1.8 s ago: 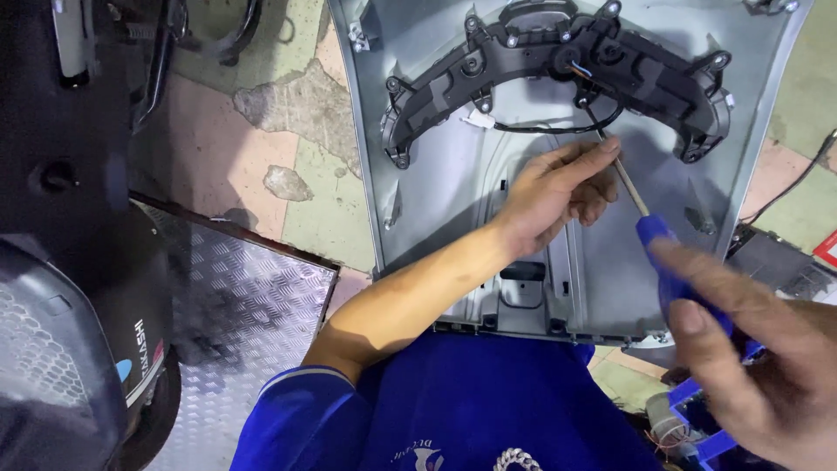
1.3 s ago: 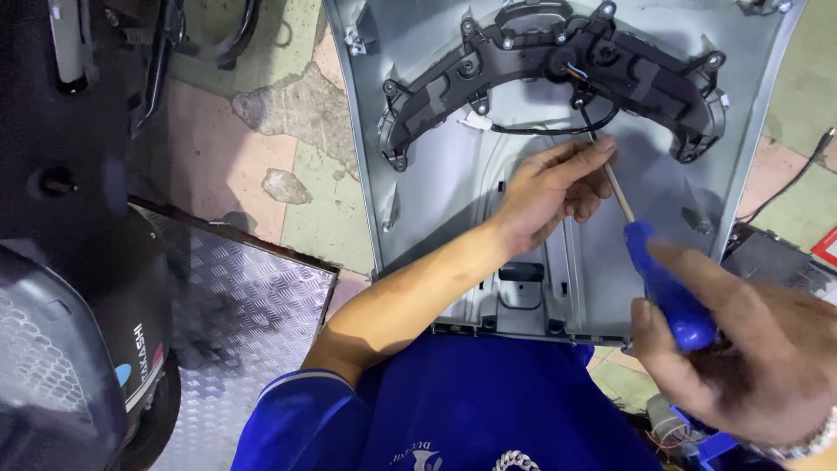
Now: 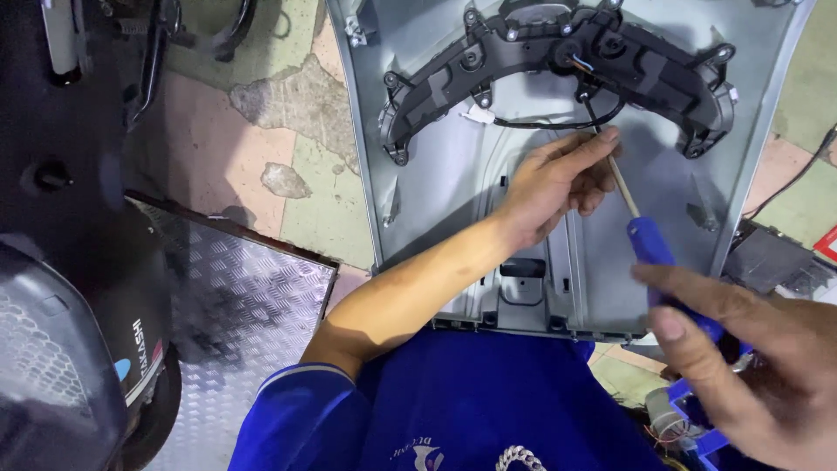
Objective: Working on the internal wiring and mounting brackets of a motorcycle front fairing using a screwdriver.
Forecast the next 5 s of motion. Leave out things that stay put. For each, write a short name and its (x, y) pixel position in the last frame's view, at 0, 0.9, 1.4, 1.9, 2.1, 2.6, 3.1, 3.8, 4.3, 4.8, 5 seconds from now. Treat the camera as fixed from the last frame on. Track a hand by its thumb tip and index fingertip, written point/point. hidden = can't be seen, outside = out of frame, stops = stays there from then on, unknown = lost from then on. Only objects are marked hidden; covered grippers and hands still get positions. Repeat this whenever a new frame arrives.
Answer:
blue-handled screwdriver: (641, 228) (669, 232) (645, 215) (632, 222) (647, 224) (789, 220) (712, 251) (703, 254) (701, 263) (600, 25) (526, 17)
grey front fairing with black lamp housing: (549, 160) (549, 160) (549, 160) (530, 153) (529, 154) (546, 149) (546, 149) (546, 149) (546, 149) (537, 148) (537, 144)
small silver screw: hidden hidden hidden hidden hidden hidden (500, 182) (501, 188) (501, 198) (470, 47) (465, 24)
left hand: (610, 134)/(617, 156) (721, 352)/(731, 338) (524, 12)/(529, 1) outside/(488, 1) outside/(487, 6) (513, 60)/(499, 65) (504, 191)/(509, 174) (494, 197)/(510, 179) (492, 203)/(498, 187) (444, 60)/(479, 33) (439, 58)/outside
right hand: (658, 319)/(645, 264) (636, 233)/(656, 176) (610, 199)/(627, 175) (603, 188)/(616, 170) (610, 189)/(619, 169) (732, 208)/(778, 208) (796, 273)/(750, 258) (796, 284)/(767, 265) (768, 278)/(738, 266) (539, 35)/(517, 34) (486, 28)/(481, 20)

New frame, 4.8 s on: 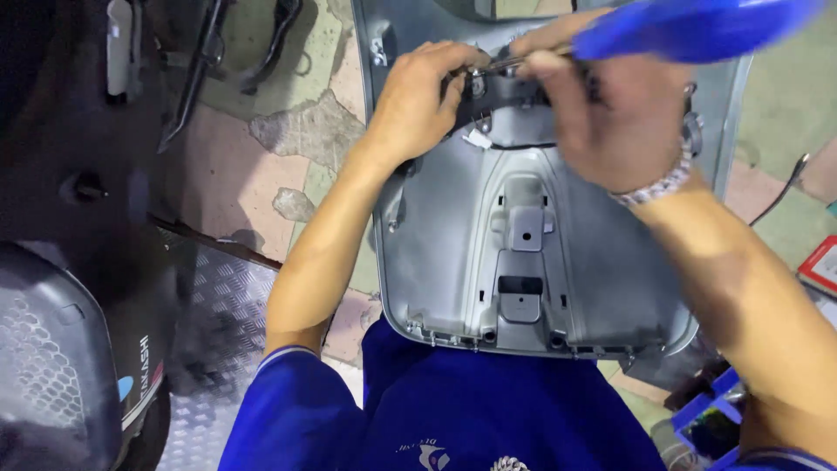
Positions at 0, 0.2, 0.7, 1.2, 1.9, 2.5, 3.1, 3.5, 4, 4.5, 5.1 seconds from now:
blue-handled screwdriver: (588, 43) (528, 42) (479, 110) (469, 113) (453, 130) (465, 123) (495, 115) (450, 95) (463, 102) (464, 100) (453, 99)
small silver screw: (479, 71) (472, 55) (476, 53) (480, 51) (480, 51) (489, 54) stops
left hand: (455, 83)/(485, 61) (448, 84)/(475, 32) (450, 103)/(477, 47) (475, 92)/(474, 78) (479, 175)/(441, 145) (473, 131)/(431, 147) (450, 135)/(439, 133) (416, 124)/(396, 112) (421, 145)/(427, 135) (428, 146)/(416, 124) (408, 126)/(419, 83)
right hand: (541, 51)/(522, 53) (495, 50)/(490, 45) (474, 133)/(472, 92) (471, 90)/(456, 85) (450, 113)/(469, 106) (471, 206)/(476, 174) (472, 204)/(473, 171) (483, 200)/(474, 176) (478, 200)/(471, 176) (465, 207)/(466, 175) (479, 206)/(469, 179)

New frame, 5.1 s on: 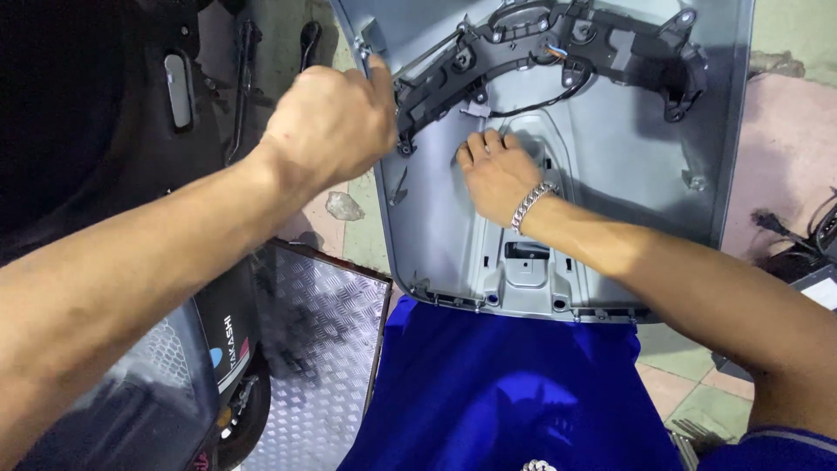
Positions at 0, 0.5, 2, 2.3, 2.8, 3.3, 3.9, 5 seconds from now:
blue-handled screwdriver: (399, 73) (404, 73) (411, 74) (426, 75) (525, 190) (523, 204) (514, 203) (520, 195)
grey front fairing with black lamp housing: (536, 132) (532, 133) (531, 135) (533, 137) (520, 123) (519, 126) stops
left hand: (357, 104)/(368, 66) (360, 104)/(377, 68) (369, 105)/(378, 92) (401, 112)/(387, 118) (466, 69)/(434, 83) (474, 12)/(479, 15) (476, 7)/(469, 18) outside
right hand: (480, 179)/(470, 155) (479, 181)/(466, 154) (478, 183)/(467, 156) (466, 168)/(476, 139) (479, 113)/(462, 99) (450, 141)/(443, 112) stops

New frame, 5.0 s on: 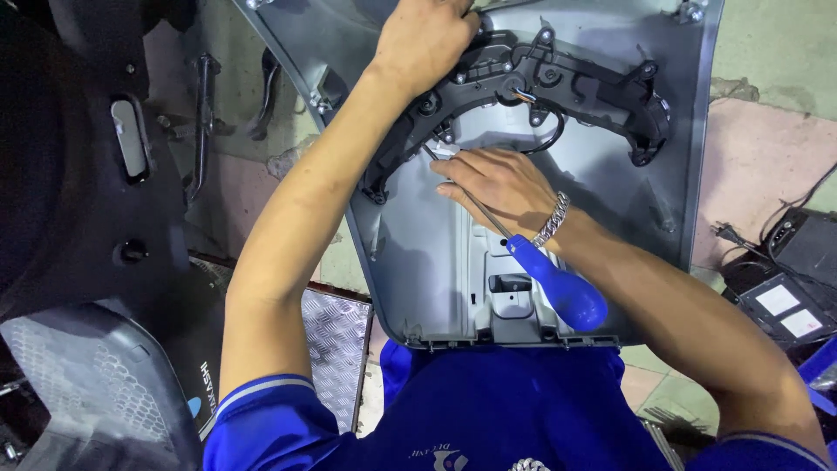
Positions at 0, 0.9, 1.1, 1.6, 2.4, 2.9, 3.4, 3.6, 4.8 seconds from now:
blue-handled screwdriver: (518, 246) (596, 305) (587, 306) (572, 304) (567, 304) (574, 291) (491, 268) (462, 263) (334, 233)
grey front fairing with black lamp housing: (504, 167) (480, 167) (480, 167) (480, 167) (480, 167) (495, 165) (495, 176) (493, 175) (507, 175)
small silver screw: hidden (371, 182) (388, 188) (395, 196) (389, 195) (380, 172) (332, 170) (329, 174) (335, 154)
left hand: (463, 29)/(455, 29) (366, 185)/(367, 171) (379, 192)/(381, 177) (383, 193)/(389, 182) (377, 197)/(378, 169) (381, 140)/(330, 135) (385, 164)/(345, 159) (385, 167)/(348, 162) (344, 219)/(322, 217)
right hand: (440, 187)/(436, 167) (432, 234)/(425, 208) (431, 241)/(419, 219) (424, 239)/(412, 226) (423, 239)/(410, 224) (434, 208)/(428, 196) (368, 198)/(374, 189) (358, 202)/(365, 190) (351, 215)/(352, 162)

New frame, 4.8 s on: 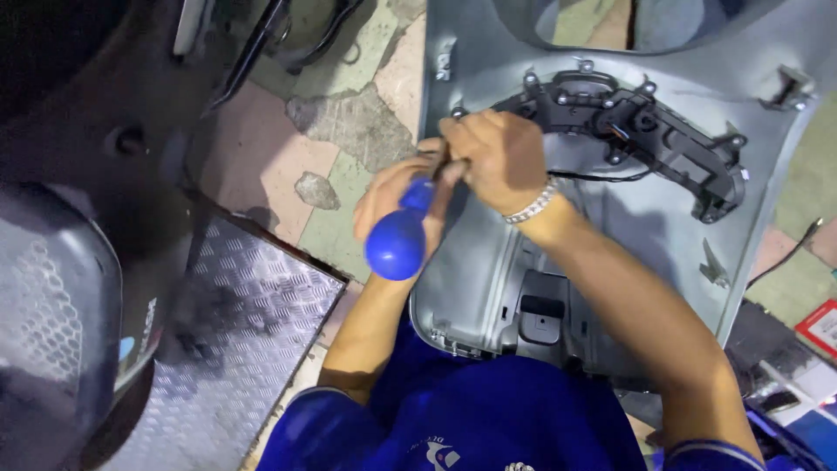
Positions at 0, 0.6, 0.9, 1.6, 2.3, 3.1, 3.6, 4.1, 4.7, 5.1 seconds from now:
blue-handled screwdriver: (420, 194) (419, 195) (411, 197) (453, 194) (437, 204) (451, 185) (435, 168) (465, 174) (452, 176) (409, 155)
grey front fairing with black lamp housing: (575, 190) (575, 190) (580, 194) (590, 193) (590, 201) (580, 194) stops
small silver screw: (456, 114) (482, 115) (485, 115) (505, 116) (541, 132) (534, 144) (531, 141) (533, 144) (521, 147) (501, 134)
left hand: (458, 182)/(432, 172) (448, 165)/(459, 154) (450, 158)/(446, 159) (478, 166)/(481, 159) (440, 206)/(409, 212) (454, 197)/(445, 172) (405, 199)/(411, 201) (417, 204)/(406, 221) (415, 192)/(409, 168) (362, 187)/(362, 173)
right hand: (438, 181)/(447, 129) (497, 146)/(491, 139) (478, 196)/(469, 175) (472, 164)/(461, 183) (453, 125)/(438, 153) (469, 129)/(466, 119) stops

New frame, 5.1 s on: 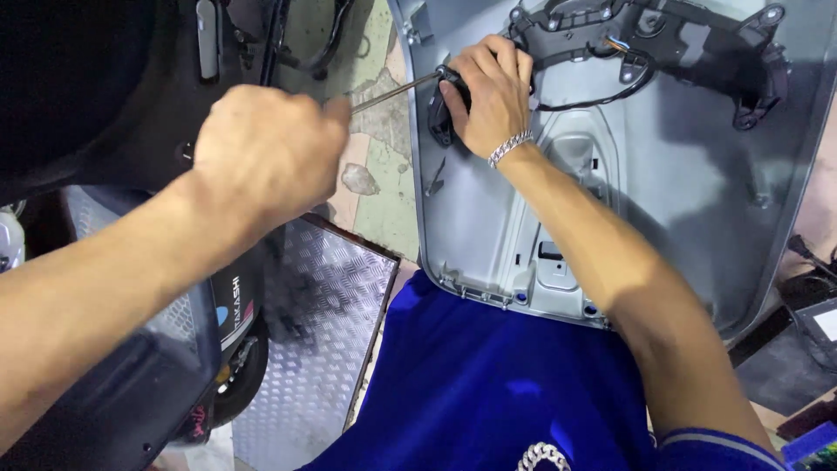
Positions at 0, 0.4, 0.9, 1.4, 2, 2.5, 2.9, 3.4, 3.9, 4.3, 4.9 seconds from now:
blue-handled screwdriver: (356, 109) (358, 111) (344, 139) (378, 124) (360, 138) (371, 119) (355, 138) (373, 134) (689, 85) outside outside
grey front fairing with black lamp housing: (585, 126) (585, 126) (586, 127) (590, 130) (583, 126) (587, 123) (577, 126) (576, 132) (578, 127) (572, 118) (572, 97)
small silver screw: (442, 71) (447, 68) (445, 74) (445, 81) (441, 76) (445, 78) (436, 85) (434, 96) hidden hidden hidden
left hand: (313, 143)/(319, 133) (352, 112)/(344, 124) (358, 155)/(348, 138) (346, 152)/(326, 156) (328, 174)/(350, 132) (331, 164)/(344, 145) (354, 146)/(357, 161) (334, 165)/(346, 144) outside outside outside
right hand: (442, 76)/(451, 69) (442, 76)/(449, 69) (458, 81)/(448, 70) (456, 77)/(447, 75) (453, 82)/(446, 70) (460, 79)/(449, 71) (448, 84)/(440, 74) (441, 91)/(439, 65) (598, 94)/(584, 93) (662, 92)/(640, 90) (655, 87)/(642, 99)

